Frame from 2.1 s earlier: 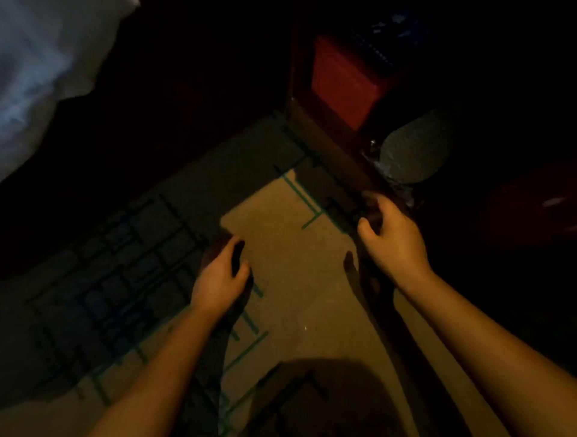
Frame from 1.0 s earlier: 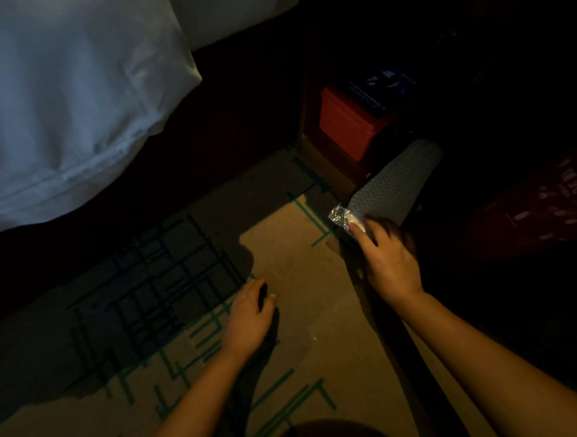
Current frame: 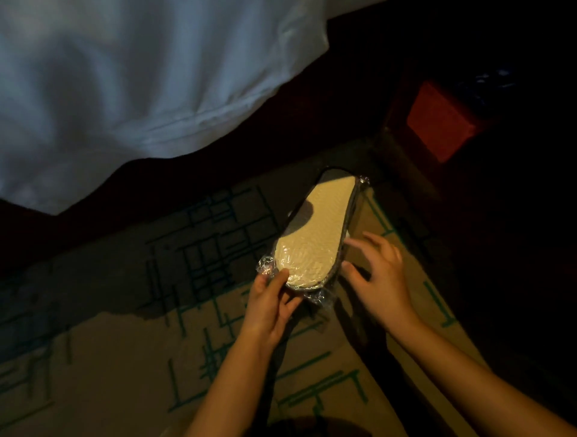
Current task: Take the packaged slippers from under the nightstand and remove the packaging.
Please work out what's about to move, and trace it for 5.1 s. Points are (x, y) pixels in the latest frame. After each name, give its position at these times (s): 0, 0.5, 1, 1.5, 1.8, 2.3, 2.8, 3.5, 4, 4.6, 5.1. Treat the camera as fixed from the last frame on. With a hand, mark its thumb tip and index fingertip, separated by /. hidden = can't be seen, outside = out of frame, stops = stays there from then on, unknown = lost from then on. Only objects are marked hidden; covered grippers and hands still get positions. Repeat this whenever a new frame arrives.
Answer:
white slipper with grey trim: (319, 230) (311, 246) (315, 246) (319, 239) (338, 223) (270, 263) (267, 272) (295, 321) (313, 325) (331, 344) (324, 286)
clear plastic wrapper: (316, 236) (310, 252) (314, 254) (317, 249) (335, 240) (275, 273) (268, 275) (260, 254) (267, 231) (220, 257) (259, 292)
left hand: (288, 270)/(286, 261) (284, 297)/(267, 283) (284, 295)/(289, 290) (295, 322)/(297, 314) (254, 311)/(266, 320) (272, 289)/(270, 278) (280, 297)/(278, 284) (268, 286)/(265, 276) (275, 293)/(276, 290) (227, 303)/(227, 301) (238, 343)/(236, 338)
right hand: (343, 266)/(343, 240) (333, 276)/(336, 247) (336, 277)/(340, 245) (343, 266)/(349, 240) (361, 251)/(368, 228) (331, 270)/(335, 254) (312, 303)/(314, 297) (351, 391)/(344, 361) (374, 398)/(358, 360) (412, 414)/(383, 370) (374, 353)/(359, 321)

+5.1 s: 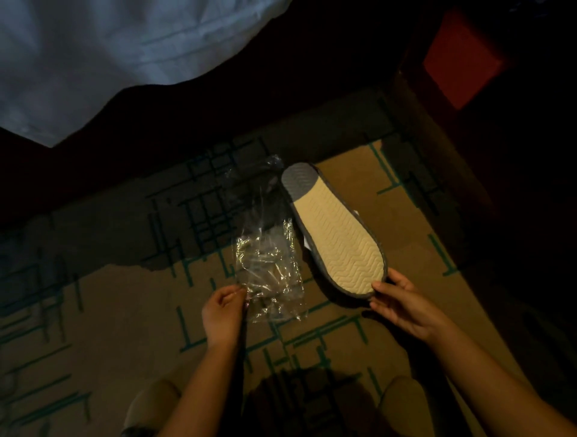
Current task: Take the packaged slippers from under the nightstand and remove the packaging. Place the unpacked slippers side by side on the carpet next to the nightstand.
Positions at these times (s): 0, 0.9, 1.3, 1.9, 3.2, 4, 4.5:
white slipper with grey trim: (334, 231) (383, 168) (316, 197) (301, 236) (327, 220) (281, 205) (234, 244)
white slipper with grey trim: hidden hidden hidden hidden (267, 239) (318, 222) (302, 229)
clear plastic wrapper: (266, 241) (344, 194) (380, 172) stops
left hand: (246, 290)/(244, 286) (382, 248)/(384, 225) (279, 301)/(277, 269) (293, 280)/(280, 260) (291, 305)/(282, 264) (268, 260)/(267, 249) (222, 291)/(213, 278)
right hand: (381, 294)/(365, 270) (430, 260)/(405, 230) (363, 261)/(348, 238) (330, 281)/(327, 268) (359, 258)/(357, 250) (327, 251)/(322, 239) (300, 312)/(294, 265)

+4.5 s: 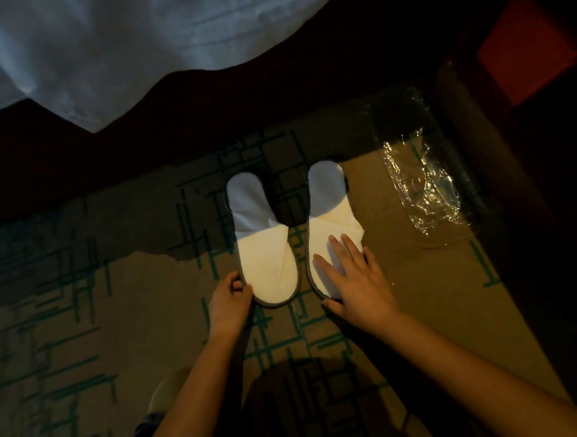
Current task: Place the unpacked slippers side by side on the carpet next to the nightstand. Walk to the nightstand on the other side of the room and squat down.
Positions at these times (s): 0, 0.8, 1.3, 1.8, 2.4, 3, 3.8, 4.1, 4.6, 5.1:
white slipper with grey trim: (261, 239) (294, 243) (294, 235) (288, 211) (286, 201) (285, 195) (278, 187) stops
white slipper with grey trim: (334, 227) (363, 235) (353, 224) (343, 189) (337, 177) (334, 171) (328, 159) stops
left hand: (248, 286)/(238, 272) (325, 303)/(310, 256) (326, 297)/(320, 254) (321, 269)/(314, 227) (320, 258)/(305, 218) (316, 252)/(304, 214) (313, 263)/(299, 228) (292, 353)/(282, 325) unknown
right hand: (327, 314)/(322, 264) (357, 306)/(350, 256) (356, 298)/(345, 244) (352, 257)/(338, 207) (348, 244)/(334, 198) (350, 238)/(333, 195) (351, 250)/(350, 220) (360, 351)/(366, 334) unknown

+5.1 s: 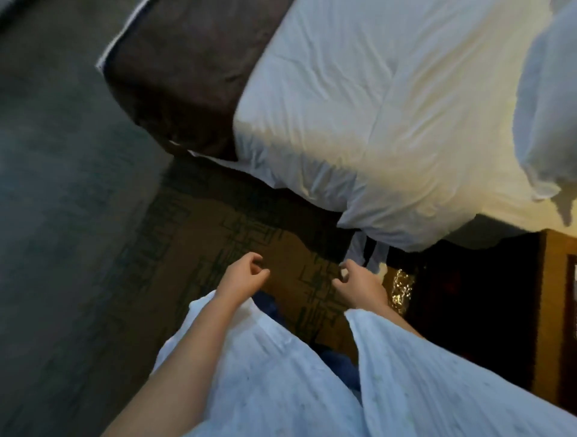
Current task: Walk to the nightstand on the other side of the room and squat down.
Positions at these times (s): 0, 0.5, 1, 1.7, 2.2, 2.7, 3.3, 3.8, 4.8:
left hand: (268, 269)/(263, 256) (175, 333)/(174, 325) (36, 261)/(40, 257) outside outside outside outside outside outside
right hand: (334, 276)/(339, 262) (256, 295)/(261, 283) (164, 250)/(175, 237) (22, 94)/(36, 94) (25, 47)/(40, 52) outside outside outside outside

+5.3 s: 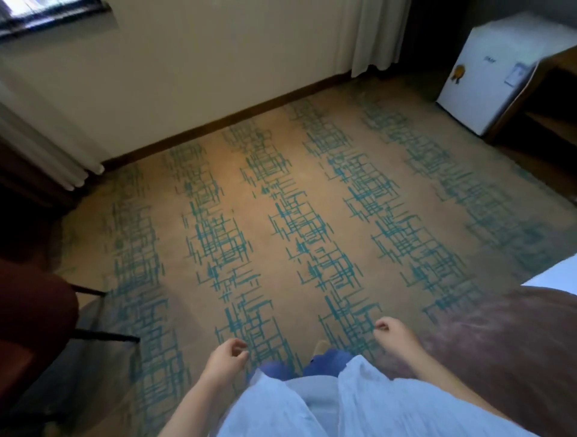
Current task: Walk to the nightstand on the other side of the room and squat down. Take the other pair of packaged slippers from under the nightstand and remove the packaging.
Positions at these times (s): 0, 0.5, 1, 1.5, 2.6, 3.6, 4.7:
left hand: (246, 355)/(247, 349) (296, 207)/(295, 207) (398, 113)/(401, 113) (460, 120)/(472, 115) outside (535, 181)/(539, 180) (527, 193)/(533, 187)
right hand: (374, 338)/(373, 335) (393, 223)/(394, 218) (438, 202)/(436, 203) (561, 156)/(555, 161) outside (561, 204)/(564, 208) outside

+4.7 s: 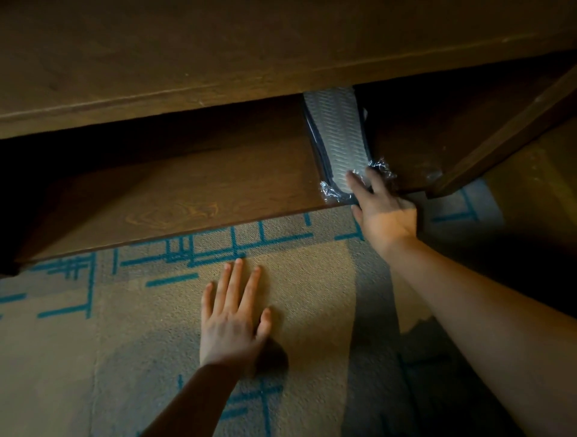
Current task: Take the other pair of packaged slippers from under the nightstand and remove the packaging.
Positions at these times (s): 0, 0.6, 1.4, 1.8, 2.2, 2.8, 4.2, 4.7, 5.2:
stacked pair of white slippers: (337, 137) (324, 218) (320, 321) (320, 317) (320, 320) (328, 324) (328, 324) (349, 327) (338, 346)
clear plastic wrapper: (342, 148) (327, 224) (319, 317) (320, 319) (320, 325) (330, 340) (330, 334) (350, 327) (356, 291)
left hand: (267, 309)/(252, 267) (278, 335)/(260, 289) (306, 392)/(296, 370) (303, 412)/(307, 415) outside outside/(315, 386) (330, 436)/(323, 403) outside outside
right hand: (356, 201)/(351, 167) (363, 310)/(351, 270) (339, 389)/(314, 356) (341, 365)/(297, 339) (333, 369)/(300, 335) outside/(352, 398) (349, 337)/(355, 329) (372, 314)/(371, 316) (356, 331)/(358, 321)

